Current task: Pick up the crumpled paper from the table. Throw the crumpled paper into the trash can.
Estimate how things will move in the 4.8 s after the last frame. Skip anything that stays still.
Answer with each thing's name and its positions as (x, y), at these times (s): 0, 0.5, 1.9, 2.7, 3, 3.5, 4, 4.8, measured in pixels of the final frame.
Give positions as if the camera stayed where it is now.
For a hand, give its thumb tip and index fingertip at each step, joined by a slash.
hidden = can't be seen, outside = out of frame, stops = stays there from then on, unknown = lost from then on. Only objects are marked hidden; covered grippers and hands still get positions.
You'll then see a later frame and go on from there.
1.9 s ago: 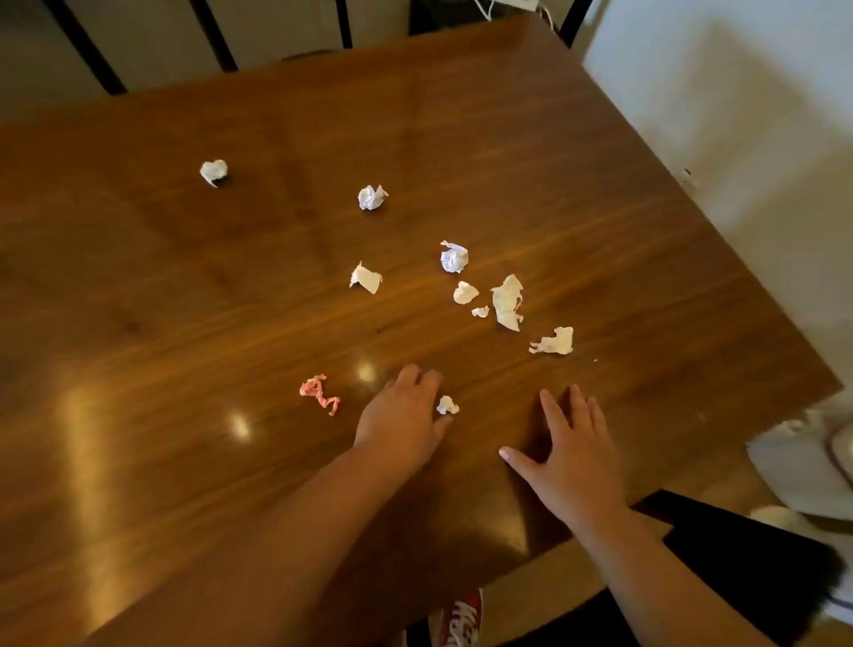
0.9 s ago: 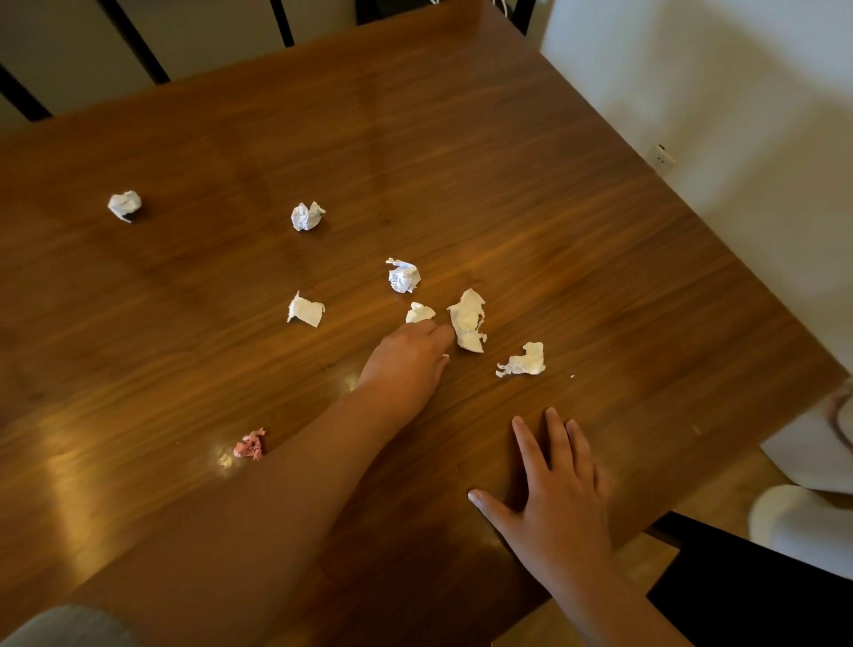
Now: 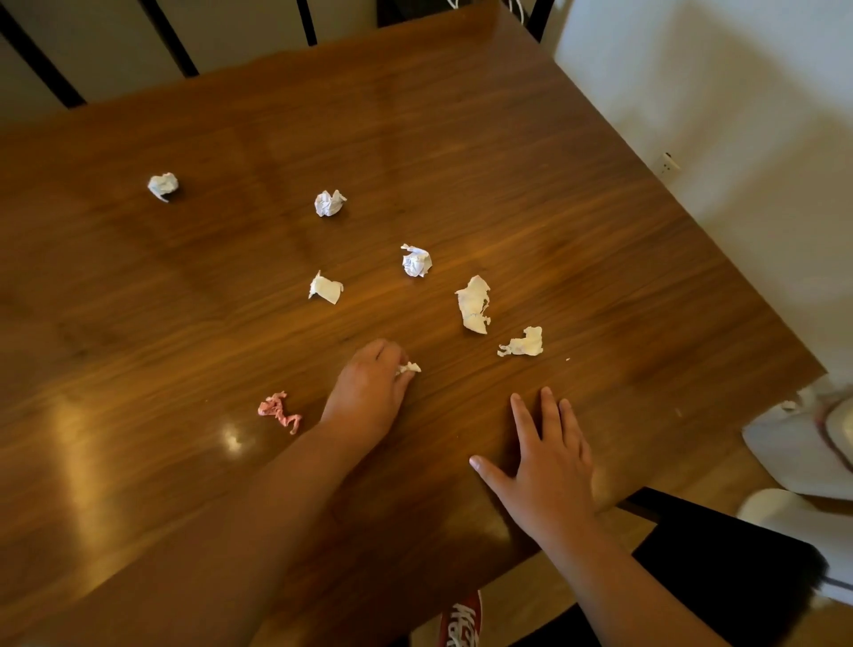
small crumpled white paper scraps: (409, 368) hidden (229, 597) outside outside hidden hidden hidden
crumpled cream tissue piece: (524, 344) (524, 344) (490, 501) outside outside hidden hidden hidden
left hand: (412, 369)/(415, 355) (301, 472)/(302, 515) (238, 533)/(245, 562) outside outside unknown
right hand: (472, 452)/(516, 390) (492, 472)/(507, 433) (468, 476)/(464, 489) outside outside unknown

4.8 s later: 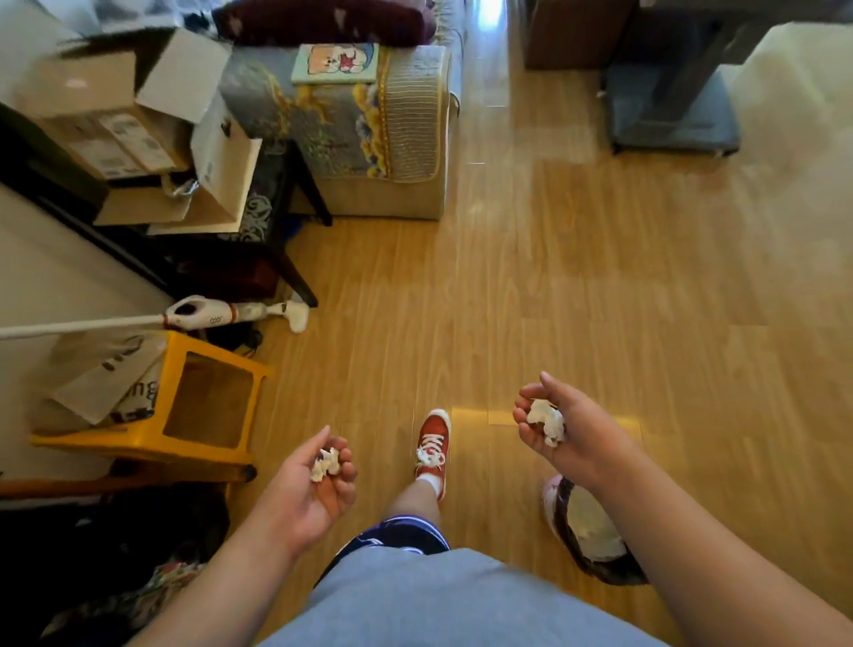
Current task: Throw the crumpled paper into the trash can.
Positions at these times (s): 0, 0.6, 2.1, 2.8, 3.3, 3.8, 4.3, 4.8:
small crumpled white paper scraps: (325, 464) (571, 191) outside outside outside outside outside outside
crumpled cream tissue piece: (546, 420) (717, 363) outside outside outside outside hidden hidden
left hand: (333, 430)/(344, 446) (591, 178)/(592, 187) outside outside outside outside outside outside
right hand: (537, 374)/(525, 394) (722, 332)/(703, 335) outside outside outside outside unknown

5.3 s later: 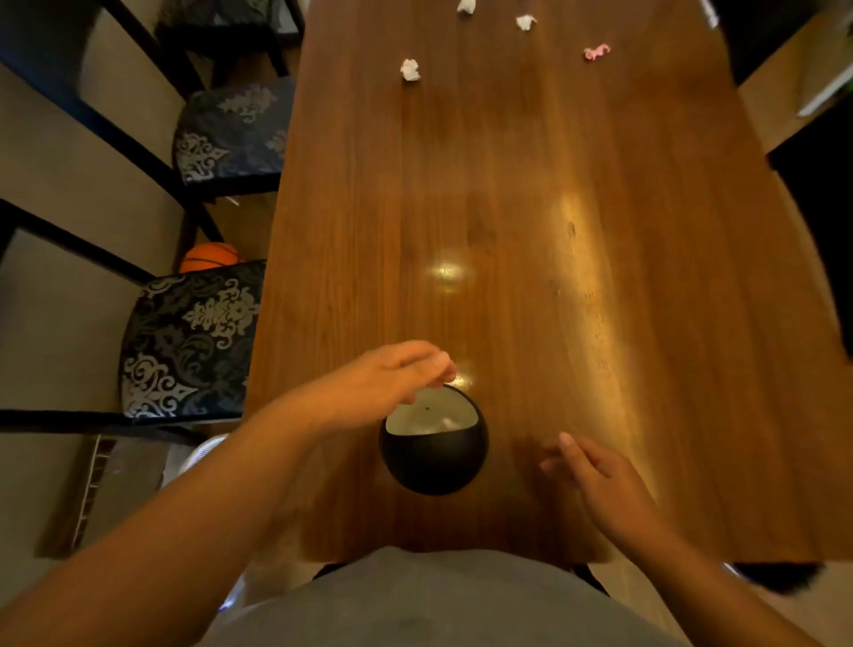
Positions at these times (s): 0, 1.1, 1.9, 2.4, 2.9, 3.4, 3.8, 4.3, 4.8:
left hand: (444, 352)/(463, 370) outside outside outside outside outside outside outside outside
right hand: (564, 436)/(542, 448) outside outside outside outside outside outside outside outside

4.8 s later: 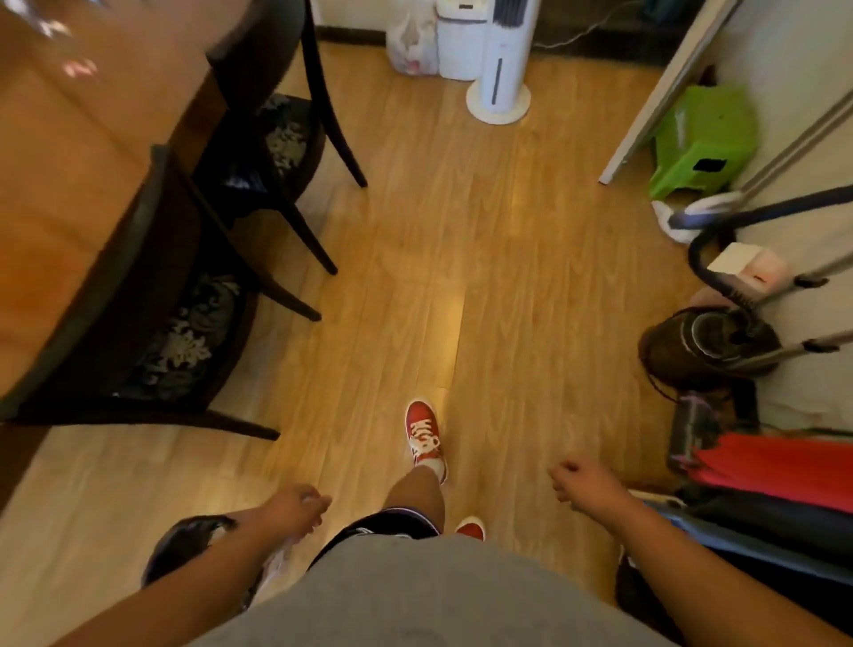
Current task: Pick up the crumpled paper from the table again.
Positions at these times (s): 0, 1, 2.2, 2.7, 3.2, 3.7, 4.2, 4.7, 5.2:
left hand: (326, 502)/(320, 518) (397, 193)/(396, 208) outside (186, 30)/(151, 38) (116, 52)/(74, 56) (87, 52)/(75, 67) (75, 39)/(87, 46) outside/(54, 25) (57, 14)/(48, 47)
right hand: (548, 471)/(552, 486) (565, 207)/(573, 215) outside outside outside outside outside outside outside

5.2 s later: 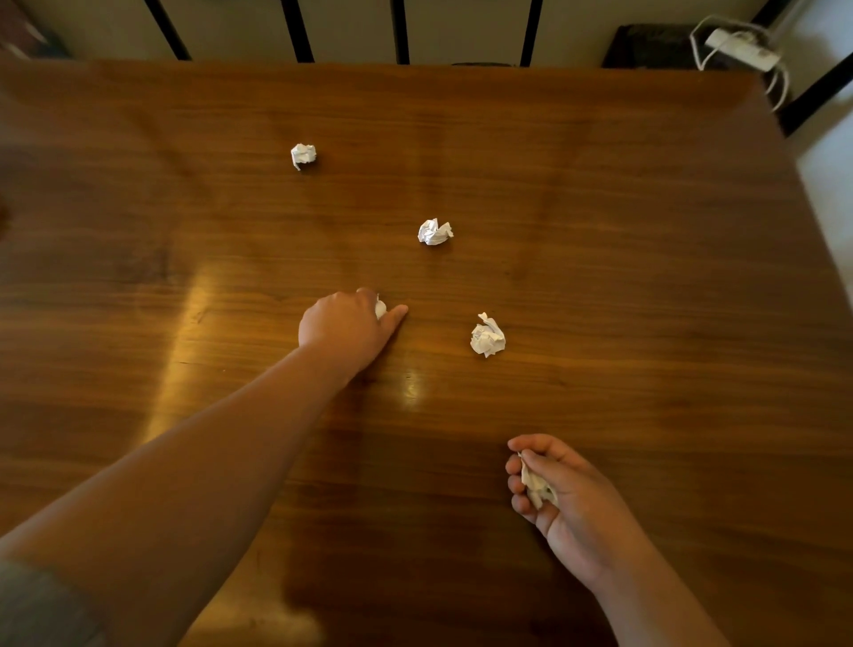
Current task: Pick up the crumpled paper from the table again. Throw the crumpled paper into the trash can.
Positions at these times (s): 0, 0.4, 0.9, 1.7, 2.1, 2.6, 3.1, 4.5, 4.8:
large torn cream tissue: (537, 484) (532, 485) (496, 517) hidden hidden (318, 487) outside hidden outside
crumpled pink paper: hidden hidden (313, 484) (219, 448) (203, 471) (153, 566) outside hidden hidden
flat cream paper scrap: (380, 308) (370, 327) (297, 469) (193, 430) (178, 452) (130, 539) outside hidden hidden
crumpled white paper ball: (435, 232) (435, 232) (435, 232) (435, 232) (414, 233) (308, 457) outside hidden outside
left hand: (406, 304)/(365, 297) (386, 316)/(388, 339) (303, 426)/(313, 452) (206, 395)/(207, 406) (192, 417)/(197, 427) (153, 492)/(149, 515) outside unknown
right hand: (520, 455)/(502, 448) (517, 454)/(501, 445) (479, 483)/(463, 469) (401, 234)/(448, 215) (394, 234)/(424, 245) (303, 462)/(284, 454) outside unknown

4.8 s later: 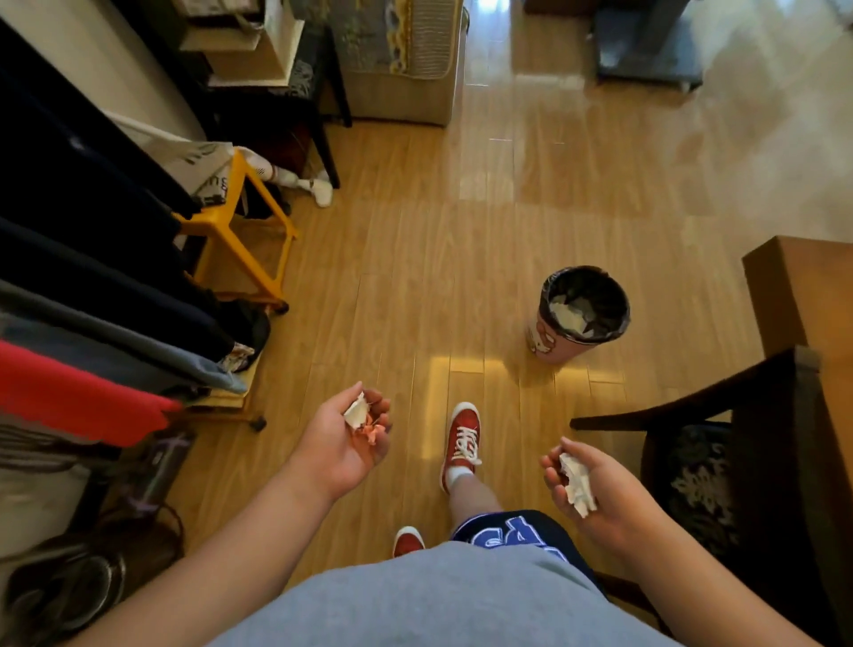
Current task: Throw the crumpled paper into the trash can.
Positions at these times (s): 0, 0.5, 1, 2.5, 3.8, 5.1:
large torn cream tissue: (578, 487) (551, 256) (498, 119) (677, 7) outside outside
crumpled pink paper: (372, 431) (388, 260) (370, 132) outside outside outside
flat cream paper scrap: (356, 412) (373, 246) (360, 120) outside outside outside
crumpled white paper ball: (566, 463) (542, 244) (492, 113) (680, 8) outside outside
left hand: (366, 386)/(378, 399) (378, 230)/(392, 230) (366, 114)/(375, 109) outside outside outside
right hand: (555, 443)/(546, 456) (532, 231)/(527, 236) (487, 104)/(482, 104) (682, 5)/outside outside outside

